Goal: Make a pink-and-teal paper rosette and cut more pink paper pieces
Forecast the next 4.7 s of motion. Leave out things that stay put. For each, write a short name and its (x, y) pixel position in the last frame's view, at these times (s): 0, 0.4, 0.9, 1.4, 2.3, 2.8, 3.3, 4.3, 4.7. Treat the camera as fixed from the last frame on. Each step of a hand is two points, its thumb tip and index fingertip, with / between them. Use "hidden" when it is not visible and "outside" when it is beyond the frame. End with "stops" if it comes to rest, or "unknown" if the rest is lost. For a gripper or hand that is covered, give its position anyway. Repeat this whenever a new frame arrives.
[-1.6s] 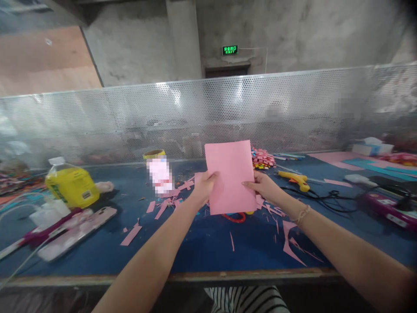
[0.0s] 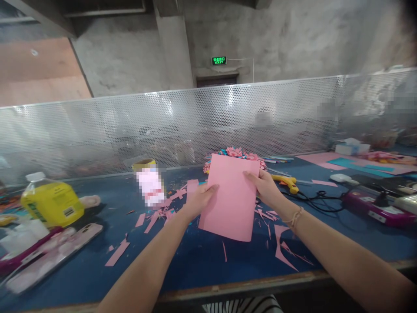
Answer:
large pink paper sheets: (230, 196) (230, 198) (226, 192) (217, 183) (210, 178) (222, 188) (226, 196) (218, 184) (215, 182)
left hand: (220, 187)/(226, 188) (220, 186)/(226, 187) (214, 181)/(217, 182) (204, 177)/(207, 176) (198, 176)/(201, 173) (210, 181)/(213, 182) (215, 185)/(218, 191) (205, 178)/(210, 177) (201, 177)/(204, 173)
right hand: (244, 173)/(241, 173) (249, 169)/(246, 171) (242, 175)/(241, 175) (234, 191)/(229, 189) (231, 197)/(231, 200) (235, 186)/(236, 191) (241, 176)/(240, 179) (233, 189)/(232, 192) (231, 195)/(230, 195)

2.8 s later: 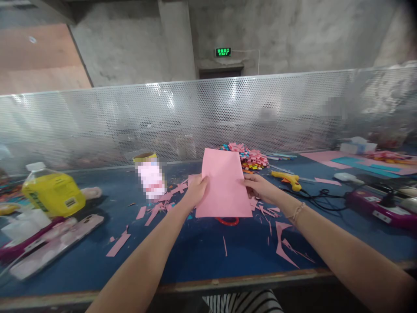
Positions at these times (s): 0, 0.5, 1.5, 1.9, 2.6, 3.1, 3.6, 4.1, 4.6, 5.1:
large pink paper sheets: (223, 183) (227, 191) (220, 180) (217, 177) (219, 182) (223, 186) (224, 186) (222, 183) (225, 185) (224, 195)
left hand: (211, 176)/(214, 177) (217, 180)/(219, 186) (206, 173)/(211, 172) (202, 172)/(205, 168) (209, 175)/(212, 174) (211, 186)/(213, 179) (211, 189)/(213, 183) (208, 185)/(210, 181) (210, 186)/(213, 181) (205, 185)/(210, 183)
right hand: (237, 182)/(238, 187) (243, 172)/(242, 175) (235, 184)/(234, 187) (233, 191)/(231, 190) (237, 182)/(237, 186) (238, 185)/(234, 181) (240, 185)/(238, 180) (245, 180)/(240, 174) (241, 184)/(239, 181) (244, 176)/(237, 179)

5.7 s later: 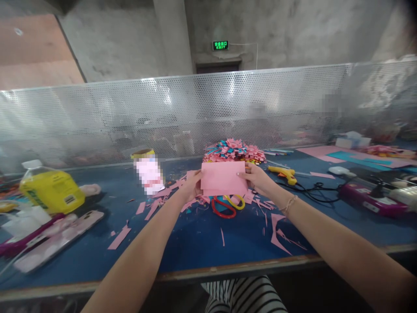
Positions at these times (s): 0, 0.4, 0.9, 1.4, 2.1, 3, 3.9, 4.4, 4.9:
large pink paper sheets: (224, 178) (221, 174) (221, 172) (220, 170) (220, 170) (226, 178) (236, 203) (245, 217) (247, 227)
left hand: (207, 171)/(211, 171) (211, 175)/(210, 170) (212, 177)/(208, 169) (211, 176)/(208, 169) (210, 176)/(208, 169) (216, 181)/(215, 172) (220, 198)/(224, 189) (227, 208)/(232, 203) (228, 187)/(225, 195)
right hand: (236, 175)/(238, 166) (235, 172)/(234, 172) (236, 176)/(231, 171) (235, 181)/(231, 172) (235, 183)/(231, 173) (241, 166)/(241, 168) (238, 182)/(233, 181) (230, 185)/(238, 190) (227, 190)/(232, 198)

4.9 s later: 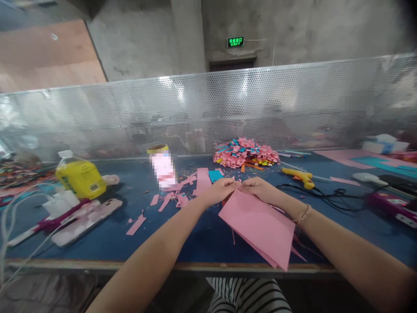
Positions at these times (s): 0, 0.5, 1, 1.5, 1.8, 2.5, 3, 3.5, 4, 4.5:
large pink paper sheets: (258, 226) (256, 228) (242, 204) (234, 201) (244, 198) (237, 203) (231, 194) (237, 201) (231, 179) (239, 181)
left hand: (240, 185)/(237, 193) (234, 188)/(229, 194) (225, 174)/(221, 181) (222, 175)/(219, 179) (224, 183)/(222, 185) (231, 185)/(226, 188) (225, 177)/(223, 180) (230, 183)/(225, 188) (217, 169)/(217, 176) (235, 180)/(233, 173)
right hand: (239, 188)/(243, 196) (235, 193)/(239, 199) (242, 186)/(249, 192) (244, 185)/(246, 190) (247, 179)/(250, 183) (242, 180)/(248, 186) (244, 177)/(246, 182) (246, 176)/(247, 179) (239, 183)/(238, 181) (239, 187)/(236, 179)

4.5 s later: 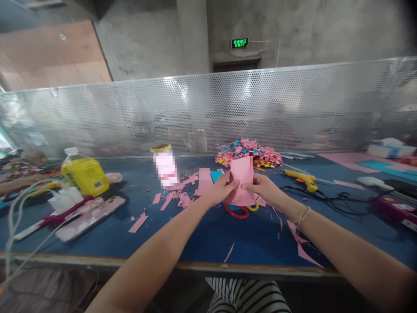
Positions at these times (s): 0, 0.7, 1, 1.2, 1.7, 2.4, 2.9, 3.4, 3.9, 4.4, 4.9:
large pink paper sheets: (241, 182) (243, 186) (240, 186) (237, 185) (227, 172) (226, 179) (233, 177) (237, 179) (237, 180) (233, 190) (236, 184)
left hand: (238, 181)/(235, 174) (241, 181)/(241, 172) (245, 185)/(246, 173) (239, 184)/(242, 178) (203, 167)/(214, 164) (217, 165)/(236, 169) (230, 173)/(232, 171) (232, 179)/(233, 176) (228, 184)/(230, 178) unknown
right hand: (242, 188)/(239, 180) (248, 185)/(237, 179) (243, 186)/(240, 184) (241, 183)/(241, 183) (251, 177)/(248, 174) (238, 196)/(229, 182) (246, 178)/(244, 173) (247, 179)/(246, 177) (249, 182)/(247, 177) (254, 178)/(249, 175) (243, 182)/(242, 178)

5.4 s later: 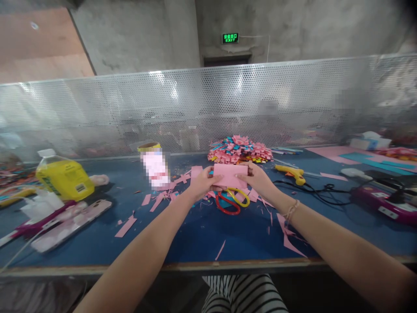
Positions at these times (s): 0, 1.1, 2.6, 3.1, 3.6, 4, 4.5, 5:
large pink paper sheets: (231, 176) (234, 183) (244, 209) (241, 205) (230, 185) (232, 182) (231, 180) (233, 184)
left hand: (226, 176)/(221, 170) (229, 183)/(227, 174) (236, 206)/(238, 198) (235, 192)/(228, 195) (220, 171)/(217, 182) (228, 181)/(225, 179) (229, 185)/(225, 178) (228, 191)/(225, 184)
right hand: (237, 176)/(238, 167) (236, 177)/(242, 179) (234, 185)/(239, 190) (232, 190)/(241, 196) (236, 177)/(242, 184) (236, 174)/(243, 179) (240, 170)/(243, 176) (243, 174)/(241, 178)

